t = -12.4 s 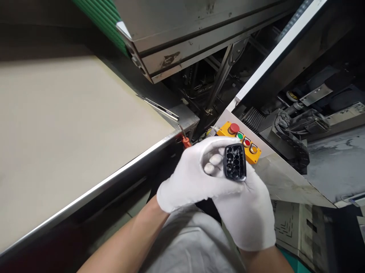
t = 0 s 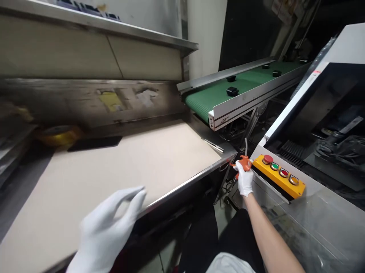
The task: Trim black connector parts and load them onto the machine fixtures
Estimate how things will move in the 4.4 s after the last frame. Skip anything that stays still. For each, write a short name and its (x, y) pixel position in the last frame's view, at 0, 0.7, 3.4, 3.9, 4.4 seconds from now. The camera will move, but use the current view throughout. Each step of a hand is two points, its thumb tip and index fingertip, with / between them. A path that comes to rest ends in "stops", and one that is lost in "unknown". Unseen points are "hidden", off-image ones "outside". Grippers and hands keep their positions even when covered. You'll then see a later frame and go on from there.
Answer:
orange air blow gun: (244, 164) (228, 174) hidden hidden hidden
black connector housing: (232, 92) (232, 92) (232, 145) (235, 162) (233, 165)
black connector housing: (231, 78) (231, 78) hidden (237, 208) (259, 149)
left hand: (155, 180)/(155, 179) (194, 136)/(192, 140) (219, 137)/(228, 128) (243, 158)/(240, 145) (251, 154)/(243, 143)
right hand: (238, 164)/(238, 164) (224, 175)/(225, 172) unknown

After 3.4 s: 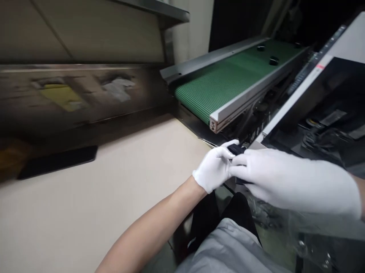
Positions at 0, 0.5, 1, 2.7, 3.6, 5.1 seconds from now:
black connector housing: (235, 149) (239, 166) (239, 171) hidden (243, 177) (236, 174)
black connector housing: hidden (245, 211) (276, 171) (266, 172) (281, 182) (265, 183)
left hand: (234, 158)/(239, 142) (258, 177)/(250, 157) (268, 175)/(257, 160) unknown

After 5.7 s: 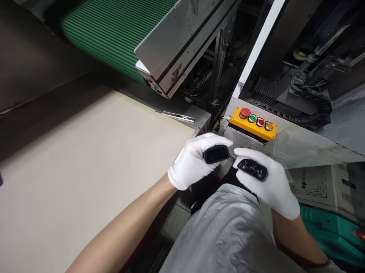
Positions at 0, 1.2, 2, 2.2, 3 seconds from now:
black connector housing: (216, 154) (211, 155) (213, 152) (173, 149) (154, 146)
black connector housing: (253, 169) outside (230, 190) (218, 184) (172, 134)
left hand: (226, 156)/(234, 147) (216, 151)/(228, 147) (231, 166)/(223, 147) (180, 158)/(169, 154) (162, 154)/(157, 152)
right hand: (238, 171)/(231, 153) (220, 251)/(202, 252) (224, 200)/(222, 186) (214, 189)/(215, 182) (178, 134)/(173, 133)

